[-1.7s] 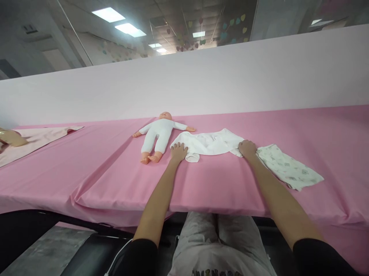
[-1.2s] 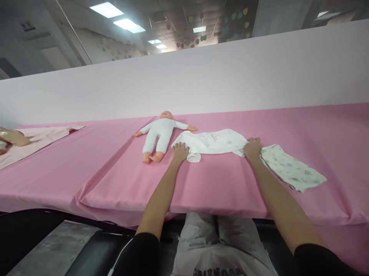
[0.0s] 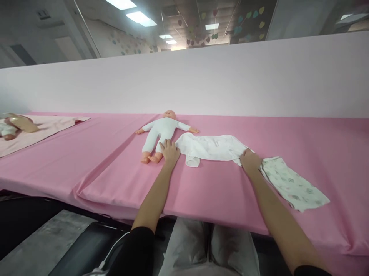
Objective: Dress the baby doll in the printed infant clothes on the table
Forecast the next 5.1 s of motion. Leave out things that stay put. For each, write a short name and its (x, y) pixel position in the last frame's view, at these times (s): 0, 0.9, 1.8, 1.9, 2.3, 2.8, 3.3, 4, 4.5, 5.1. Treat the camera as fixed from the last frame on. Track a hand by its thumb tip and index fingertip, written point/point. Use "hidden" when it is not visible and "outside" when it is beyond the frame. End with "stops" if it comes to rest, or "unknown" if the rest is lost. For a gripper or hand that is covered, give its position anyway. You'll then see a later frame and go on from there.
left hand: (177, 148)/(175, 142) (177, 149)/(179, 147) (178, 149)/(180, 149) (177, 149)/(179, 149) (181, 148)/(183, 145) (182, 151)/(184, 149) stops

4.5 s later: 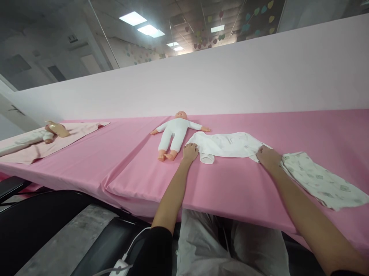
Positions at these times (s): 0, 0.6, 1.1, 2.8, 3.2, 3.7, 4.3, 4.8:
baby doll with white body: (177, 127) (177, 127) (177, 127) (216, 124) (232, 137) (230, 141) stops
white printed baby shirt: (225, 145) (225, 145) (225, 146) hidden (212, 147) (210, 149) stops
right hand: (261, 150)/(260, 152) (262, 150)/(260, 152) (227, 148)/(224, 149) (227, 121)/(223, 124) (243, 135)/(240, 138) (240, 139)/(238, 139) stops

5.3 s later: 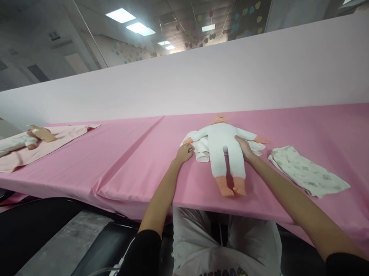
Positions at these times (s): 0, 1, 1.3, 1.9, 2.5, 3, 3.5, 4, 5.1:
left hand: (191, 151)/(194, 151) (193, 150)/(192, 153) (193, 151)/(192, 153) (193, 151)/(192, 152) (193, 150)/(192, 152) (193, 150)/(192, 152) (193, 150)/(192, 152) (187, 145)/(188, 147) (191, 140)/(185, 140)
right hand: (235, 136)/(232, 139) (235, 136)/(231, 138) (234, 136)/(232, 138) (235, 136)/(232, 138) (235, 136)/(231, 138) (235, 136)/(232, 138) (236, 136)/(237, 135) (197, 139)/(193, 132) (201, 129)/(202, 126)

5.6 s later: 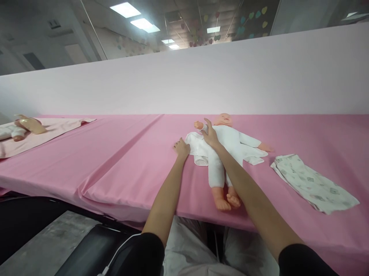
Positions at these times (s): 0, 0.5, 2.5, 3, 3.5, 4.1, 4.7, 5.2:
white printed baby shirt: (200, 148) (200, 148) (196, 147) (196, 145) (198, 149) (205, 140) (204, 141) (210, 140)
left hand: (188, 145)/(182, 139) (186, 140)/(186, 143) (209, 139)/(211, 137) (208, 142)/(209, 138) (216, 156)/(215, 154) (193, 143)/(192, 138) (197, 140)/(198, 138) (213, 146)/(210, 138)

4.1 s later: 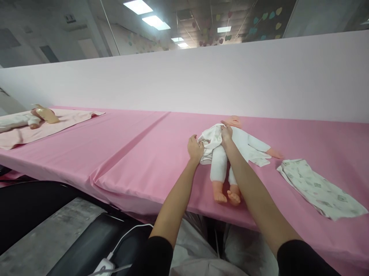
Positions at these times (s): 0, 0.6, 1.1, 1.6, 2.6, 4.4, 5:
baby doll with white body: (232, 144) (233, 145) (232, 147) (230, 147) (226, 146) (222, 146) (222, 146)
left hand: (200, 141)/(199, 137) (204, 138)/(205, 137) (220, 145)/(217, 137) (214, 142)/(216, 142) (227, 133)/(229, 135) (238, 142)/(244, 141) (235, 143)/(233, 133)
right hand: (221, 127)/(220, 121) (218, 128)/(218, 122) (229, 141)/(228, 135) unknown

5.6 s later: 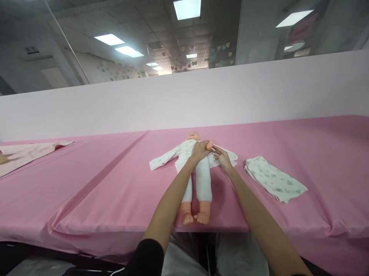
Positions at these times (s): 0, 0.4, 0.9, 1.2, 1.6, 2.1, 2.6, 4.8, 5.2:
white printed baby shirt: (187, 153) (186, 153) (187, 153) (188, 152) (208, 154) (210, 153) (209, 152) (195, 156) (194, 154)
left hand: (212, 149)/(212, 147) (211, 148)/(210, 143) (211, 148)/(210, 142) (211, 147)/(210, 140) (208, 145)/(206, 141) (209, 144)/(212, 133) (207, 145)/(212, 138) (199, 139)/(196, 135) (188, 143)/(187, 139)
right hand: (217, 157)/(211, 146) (209, 156)/(208, 154) (211, 149)/(218, 145) (216, 151)/(217, 149) (219, 136)/(216, 132) (222, 134)/(219, 128) (222, 134)/(217, 128) (202, 151)/(196, 148) (204, 151)/(203, 148)

